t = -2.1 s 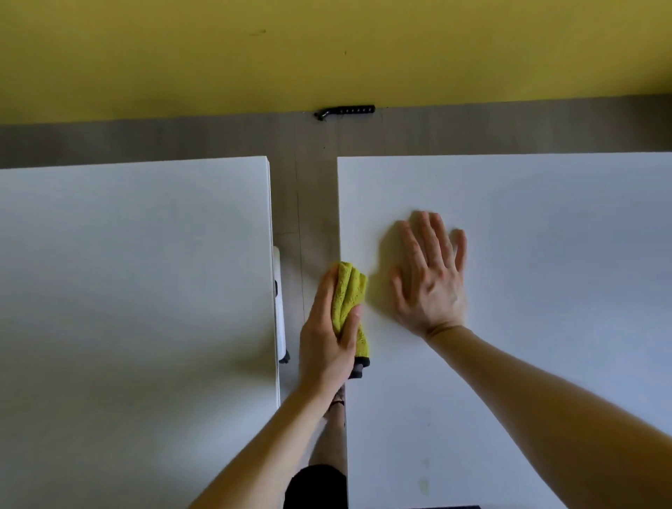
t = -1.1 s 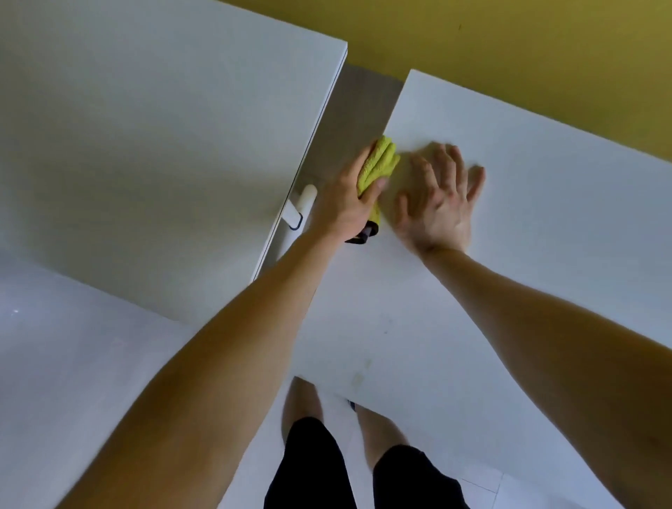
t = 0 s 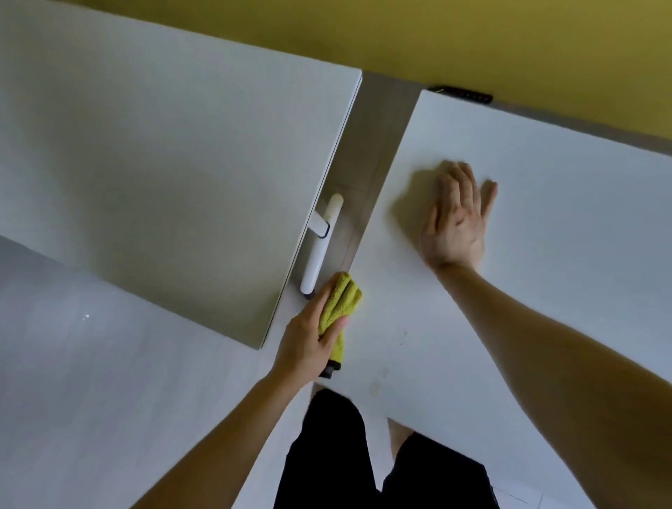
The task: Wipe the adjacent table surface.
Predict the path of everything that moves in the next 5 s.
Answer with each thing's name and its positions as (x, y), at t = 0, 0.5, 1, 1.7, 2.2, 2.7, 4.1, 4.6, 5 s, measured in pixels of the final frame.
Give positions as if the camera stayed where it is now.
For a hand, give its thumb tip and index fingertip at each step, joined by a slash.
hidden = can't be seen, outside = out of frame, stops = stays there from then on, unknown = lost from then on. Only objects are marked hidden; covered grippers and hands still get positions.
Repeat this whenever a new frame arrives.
yellow cloth with black trim: (337, 315) (429, 112) (515, 123) (538, 149) (517, 143) (447, 120) (493, 136) (483, 130) (637, 174)
left hand: (351, 313)/(338, 273) (435, 105)/(435, 77) (539, 142)/(521, 68) (421, 179)/(420, 147) (422, 180)/(414, 144) (422, 180)/(414, 145) (432, 183)/(430, 156) (437, 183)/(432, 155) (449, 185)/(453, 154)
right hand: (441, 202)/(447, 176) (456, 205)/(468, 183) (578, 191)/(558, 179) (501, 159)/(545, 116) (505, 133)/(526, 126) (438, 109)/(451, 107) (483, 124)/(497, 121) (465, 116)/(483, 122) (630, 157)/(649, 154)

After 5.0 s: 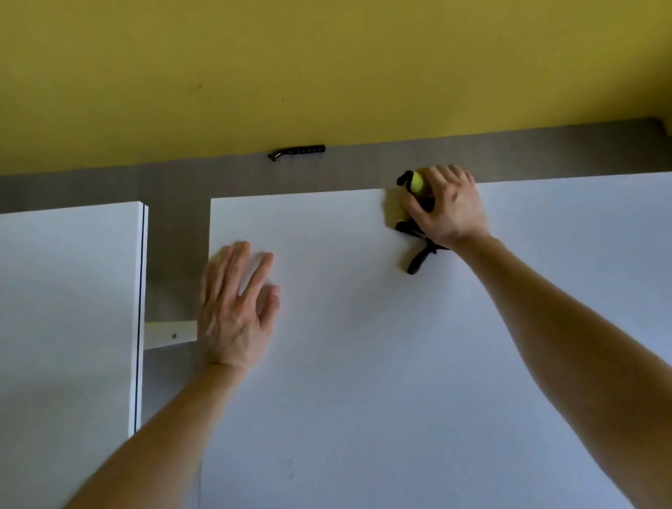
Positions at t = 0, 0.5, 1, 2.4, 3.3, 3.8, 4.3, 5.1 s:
yellow cloth with black trim: (423, 203) (340, 210) (530, 197) (526, 197) (426, 200) outside (648, 190) outside
left hand: (272, 279)/(263, 248) (338, 274)/(315, 256) (445, 256)/(435, 220) (433, 251)/(411, 223) (431, 248)/(404, 225) (540, 249)/(514, 225) (575, 250)/(554, 224) (578, 249)/(554, 225)
right hand: (410, 194)/(424, 184) (324, 206)/(342, 199) (517, 191)/(528, 189) (511, 187)/(521, 190) (399, 196)/(409, 194) outside (640, 180)/(637, 176) outside

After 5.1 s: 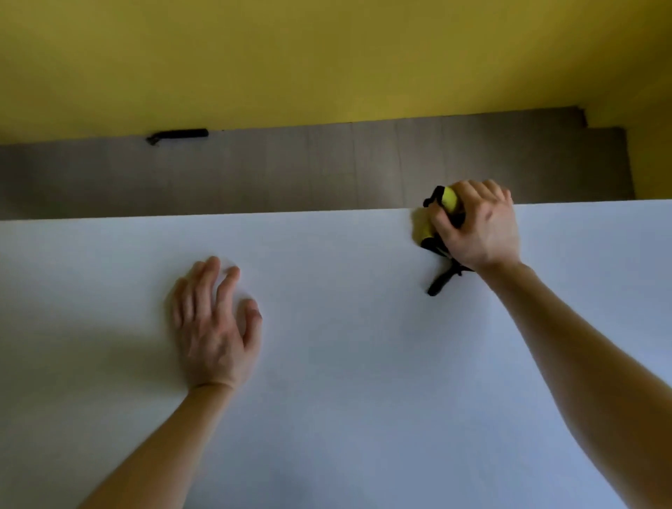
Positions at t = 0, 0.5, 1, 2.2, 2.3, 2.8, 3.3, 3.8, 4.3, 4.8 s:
yellow cloth with black trim: (449, 219) (262, 230) (362, 225) (563, 220) (633, 218) (475, 222) (498, 218) (663, 211) (577, 219) (592, 218)
left hand: (245, 297)/(227, 267) (245, 297)/(227, 266) (246, 296)/(229, 267) (477, 286)/(456, 248) (478, 287)/(456, 251) (476, 292)/(456, 252) (482, 289)/(458, 250) (484, 290)/(461, 250) (484, 289)/(461, 251) (624, 288)/(607, 253)
right hand: (438, 204)/(454, 205) (239, 224)/(261, 216) (347, 212)/(363, 218) (558, 208)/(559, 197) (629, 201)/(632, 196) (464, 216)/(471, 210) (483, 196)/(491, 209) (655, 189)/(659, 199) (571, 208)/(573, 202) (579, 209)/(574, 201)

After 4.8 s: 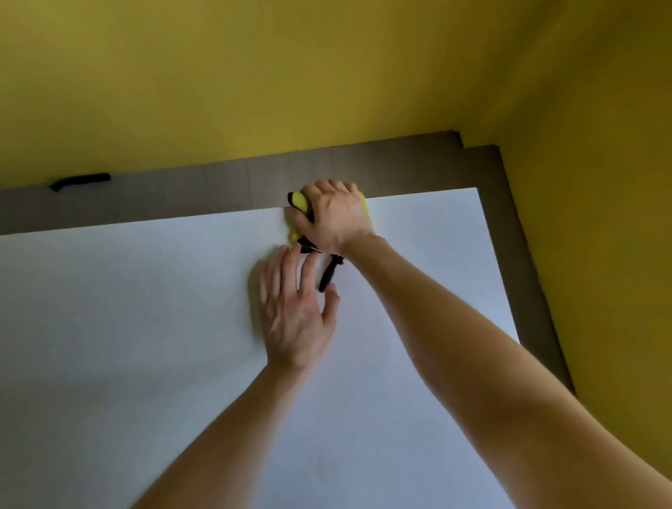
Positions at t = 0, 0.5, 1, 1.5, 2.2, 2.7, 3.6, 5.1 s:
yellow cloth with black trim: (318, 219) (379, 215) (453, 192) (410, 206) (371, 377) (376, 371) (393, 381) outside
left hand: (323, 280)/(306, 248) (343, 278)/(325, 244) (343, 277)/(325, 244) (343, 279)/(325, 247) (327, 303)/(326, 290) (346, 345)/(337, 346) (336, 362)/(326, 360) (61, 508)/(4, 438)
right hand: (290, 211)/(306, 206) (349, 200)/(363, 198) (445, 171)/(457, 186) (397, 190)/(408, 192) (387, 394)/(388, 360) (417, 367)/(423, 353) (457, 349)/(446, 327) (202, 505)/(201, 428)

